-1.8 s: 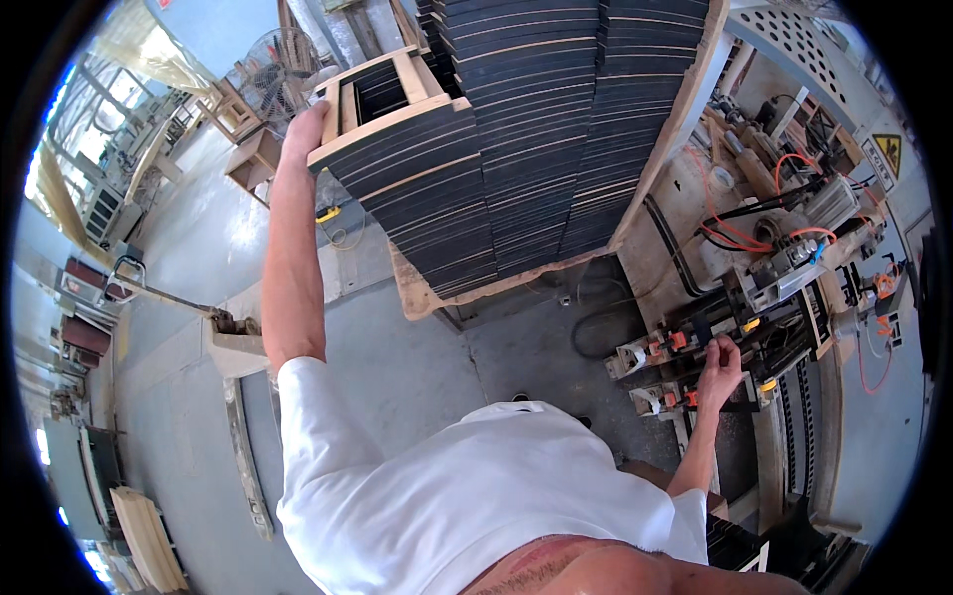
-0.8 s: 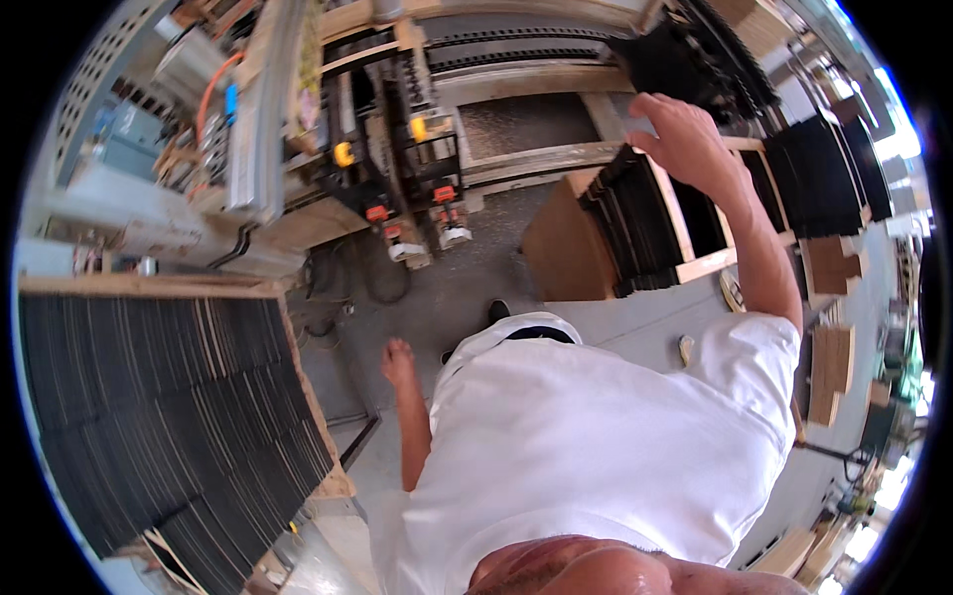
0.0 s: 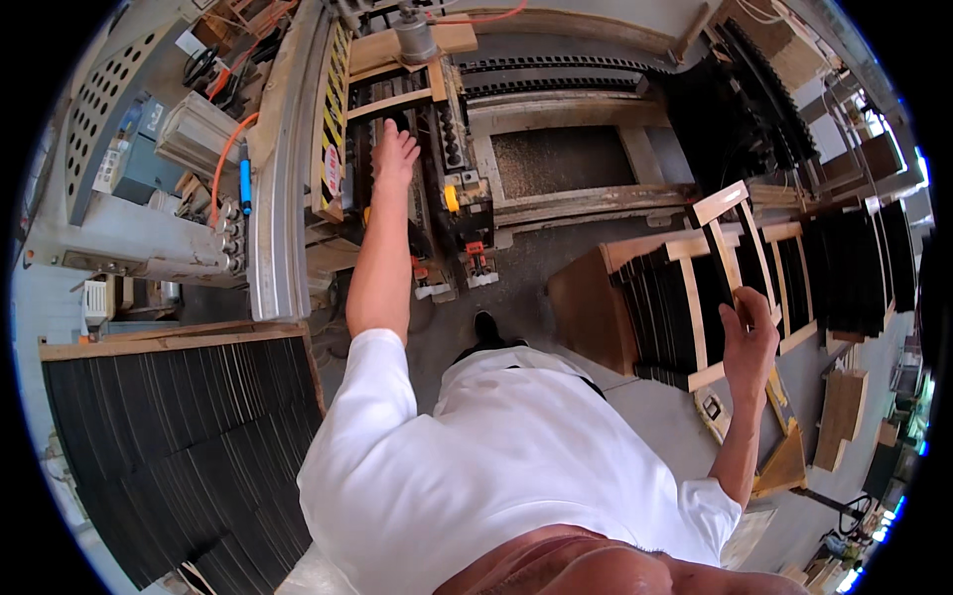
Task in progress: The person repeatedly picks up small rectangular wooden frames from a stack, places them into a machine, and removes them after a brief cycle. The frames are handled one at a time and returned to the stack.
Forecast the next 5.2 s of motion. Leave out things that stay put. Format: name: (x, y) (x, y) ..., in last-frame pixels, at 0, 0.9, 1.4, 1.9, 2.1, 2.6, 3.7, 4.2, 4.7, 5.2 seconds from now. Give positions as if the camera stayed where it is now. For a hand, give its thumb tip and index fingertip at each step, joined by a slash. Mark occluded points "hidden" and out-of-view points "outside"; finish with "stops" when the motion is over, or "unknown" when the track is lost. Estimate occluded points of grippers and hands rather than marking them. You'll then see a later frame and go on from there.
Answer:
small rectangular wooden frame: (393, 86) (410, 136) (406, 169) (413, 275) (402, 296) (378, 330) (411, 316) (397, 324) (366, 359) outside
small rectangular wooden frame: (740, 256) (412, 125) (400, 108) (392, 105) (389, 104) (396, 85) (391, 91) (387, 90) (383, 89) (394, 88)
left hand: (391, 120)/(396, 131) (418, 171)/(419, 160) (410, 205)/(405, 193) (417, 320)/(410, 303) (405, 334)/(400, 319) (382, 360)/(380, 349) (408, 339)/(408, 335) (401, 342)/(401, 338) (377, 393)/(372, 380) outside
right hand: (729, 309)/(740, 294) (434, 155)/(429, 140) (422, 137)/(416, 125) (409, 127)/(402, 121) (409, 127)/(401, 120) (413, 106)/(404, 96) (403, 113)/(398, 105) (406, 109)/(391, 102) (402, 114)/(394, 97) (392, 87)/(392, 80)

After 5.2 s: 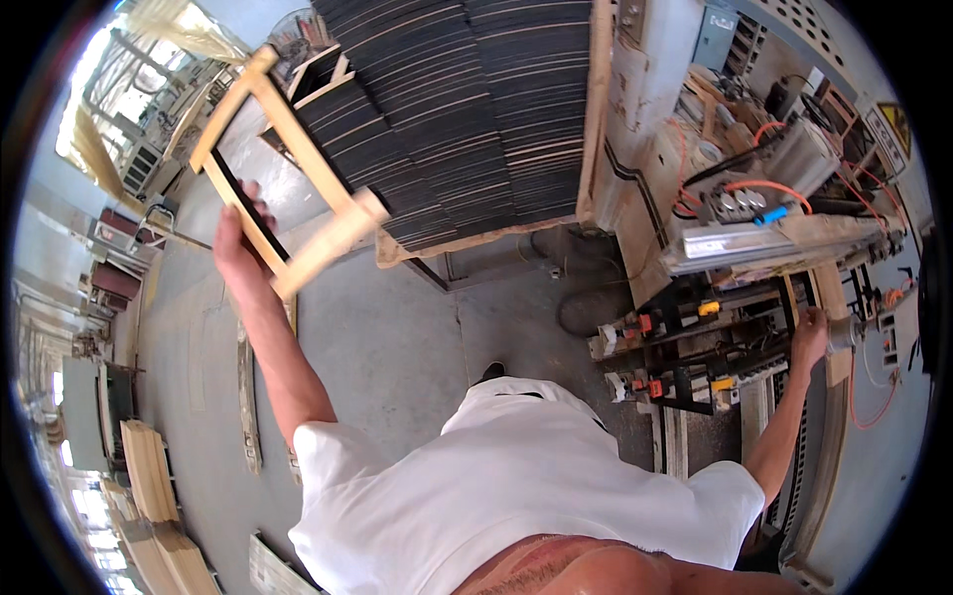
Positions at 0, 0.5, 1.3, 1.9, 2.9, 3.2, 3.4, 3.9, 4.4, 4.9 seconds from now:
small rectangular wooden frame: (280, 176) (292, 86) (312, 76) stops
small rectangular wooden frame: (801, 302) (801, 302) (801, 302) (801, 302) (801, 302) (788, 317) (775, 337) (764, 331) (691, 352) (648, 330)
small rectangular wooden frame: hidden hidden hidden outside outside (784, 498) (804, 384) (785, 334) (805, 313) (808, 310)
left hand: (228, 205)/(244, 184) (281, 88)/(291, 94) (421, 280)/(423, 285) (384, 126)/(406, 129) (788, 301)/(775, 306) (769, 312)/(763, 319) (745, 336)/(747, 339) (741, 334)/(748, 331) (647, 348)/(658, 337) (612, 326)/(620, 320)
right hand: (804, 312)/(809, 310) (708, 316)/(713, 312) (718, 471)/(737, 459) (725, 536)/(746, 523) outside (719, 531)/(737, 529) (761, 419)/(773, 413) (757, 361)/(766, 358) (779, 330)/(784, 322) (786, 328)/(789, 321)

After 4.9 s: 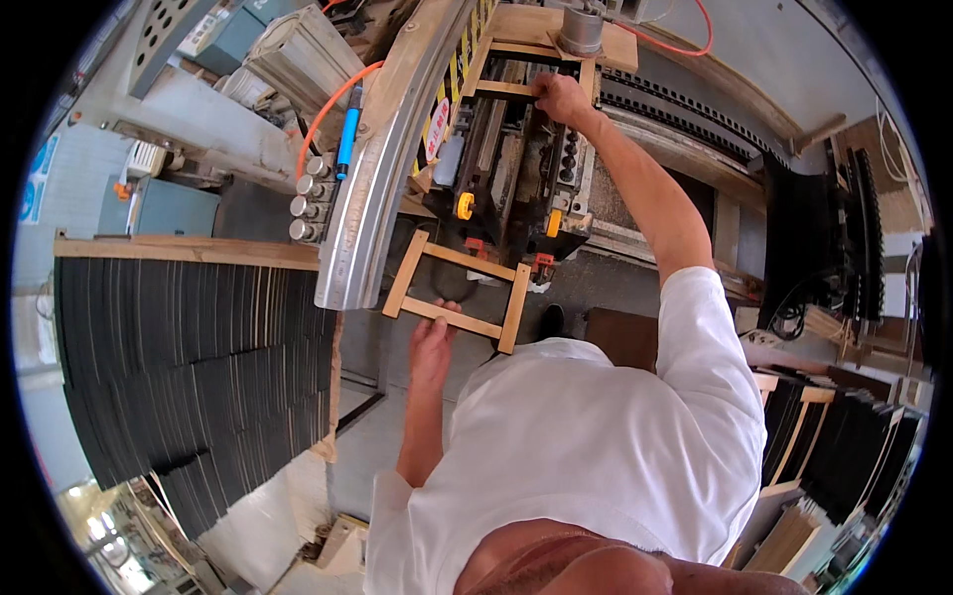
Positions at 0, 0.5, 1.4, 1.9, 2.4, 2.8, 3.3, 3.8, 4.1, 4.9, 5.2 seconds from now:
small rectangular wooden frame: (457, 290) (437, 303) (454, 310) (418, 342) (201, 539) (156, 462) (152, 501) (150, 500) (149, 496) (160, 506) (160, 506)
left hand: (442, 318)/(443, 301) (425, 321)/(423, 310) (451, 324)/(449, 315) (408, 369)/(408, 354) (206, 574)/(196, 554) (152, 496)/(158, 487) (164, 519)/(151, 509) (168, 497)/(154, 488) (171, 498)/(156, 489) (302, 426)/(299, 409) (480, 253)/(486, 243)
right hand: (544, 100)/(538, 92) (541, 108)/(538, 94) (541, 102)/(534, 86) (546, 96)/(542, 78) (528, 81)/(531, 69) (450, 239)/(449, 229) (432, 304)/(430, 296) (432, 340)/(429, 331) (444, 341)/(441, 332) (648, 355)/(653, 335) (700, 443)/(719, 437)

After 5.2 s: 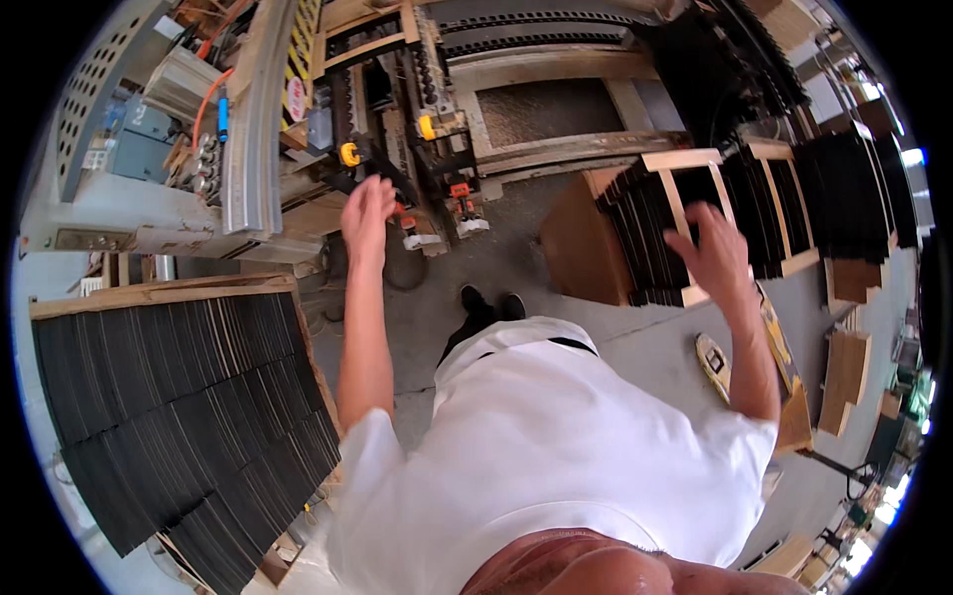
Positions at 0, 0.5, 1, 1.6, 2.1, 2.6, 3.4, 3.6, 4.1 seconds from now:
small rectangular wooden frame: (365, 39) (365, 39) (377, 77) (369, 100) (377, 191) (366, 236) (386, 252) (392, 251) (378, 262)
small rectangular wooden frame: (697, 223) (700, 177) (421, 55) (379, 58) (362, 42) (362, 45) (357, 41) stops
left hand: (372, 182)/(378, 178) (353, 52)/(364, 64) (392, 112)/(394, 110) (378, 141)/(378, 133) (389, 250)/(384, 237) (373, 281)/(372, 271) (396, 284)/(397, 279) (402, 280)/(404, 276) (394, 288)/(394, 282)
right hand: (674, 234)/(689, 218) (691, 228)/(699, 211) (447, 88)/(439, 78) (399, 79)/(394, 70) (382, 59)/(376, 53) (378, 60)/(371, 55) (377, 60)/(371, 51) stops

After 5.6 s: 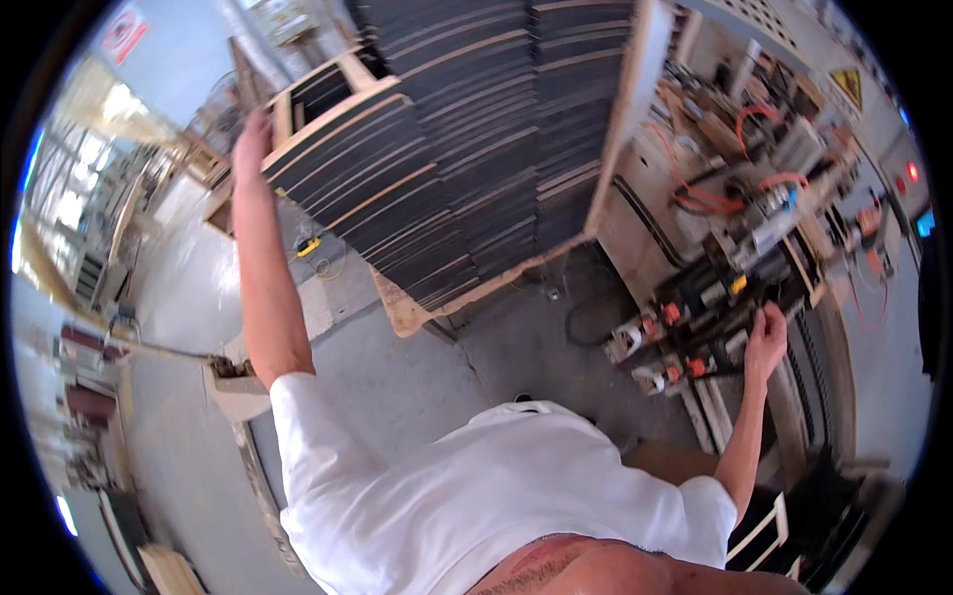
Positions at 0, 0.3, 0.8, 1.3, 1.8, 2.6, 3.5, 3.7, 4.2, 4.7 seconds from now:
small rectangular wooden frame: (804, 268) (804, 268) (804, 268) (804, 268) (804, 268) (777, 276) (719, 321) (697, 314) (661, 320) (673, 333)
small rectangular wooden frame: hidden (762, 527) (762, 527) (789, 521) (835, 430) (789, 273) (788, 241) stops
left hand: (264, 111)/(276, 121) (311, 282)/(300, 280) (590, 344)/(589, 347) (730, 296)/(726, 298) (778, 242)/(764, 250) (757, 288)/(760, 282) (667, 333)/(666, 324) (646, 324)/(647, 318) (615, 324)/(612, 319) (629, 337)/(627, 335)
right hand: (762, 312)/(766, 307) (774, 358)/(783, 346) (753, 518)/(764, 522) (760, 536)/(769, 535) (799, 461)/(811, 456) (768, 296)/(776, 289) (774, 258)/(776, 252) stops

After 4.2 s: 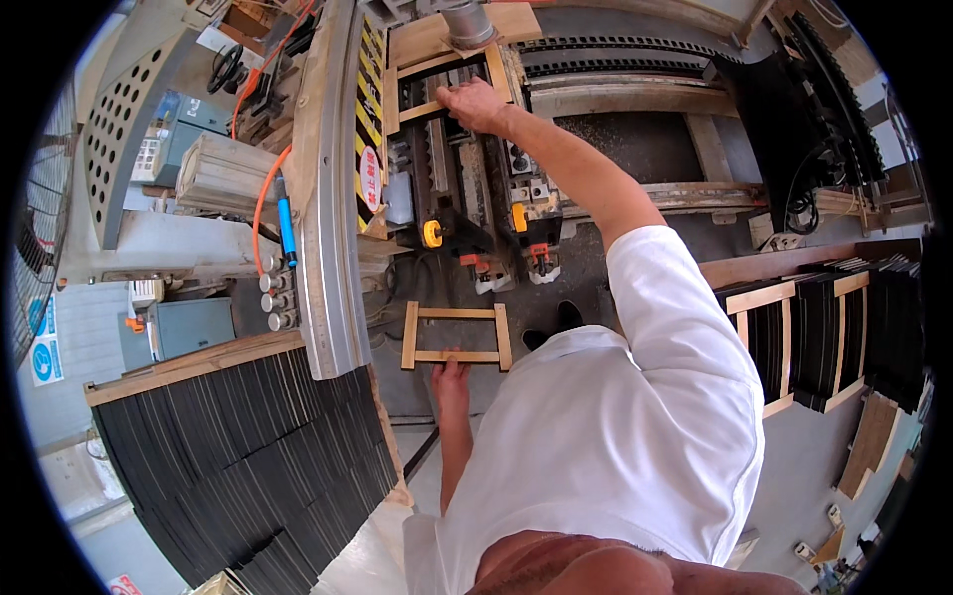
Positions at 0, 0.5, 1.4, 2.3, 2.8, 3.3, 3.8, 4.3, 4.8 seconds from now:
small rectangular wooden frame: (456, 335) (474, 329) (474, 341) outside (238, 594) (233, 593) (233, 593) (233, 593) hidden
small rectangular wooden frame: (756, 361) (756, 361) (756, 361) (756, 361) (756, 361) (756, 361) (756, 361) (784, 322) (701, 236)
left hand: (451, 358)/(449, 348) (470, 350)/(470, 343) (478, 355)/(477, 352) outside (228, 577)/(236, 571) (367, 532)/(367, 530) (473, 372)/(476, 370) (484, 251)/(487, 247) (433, 97)/(442, 107)
right hand: (456, 110)/(450, 100) (450, 117)/(443, 104) (455, 106)/(445, 100) (418, 138)/(419, 126) (447, 327)/(441, 320) (566, 334)/(558, 316) (730, 362)/(750, 347) (765, 361)/(774, 345) (703, 299)/(702, 280)

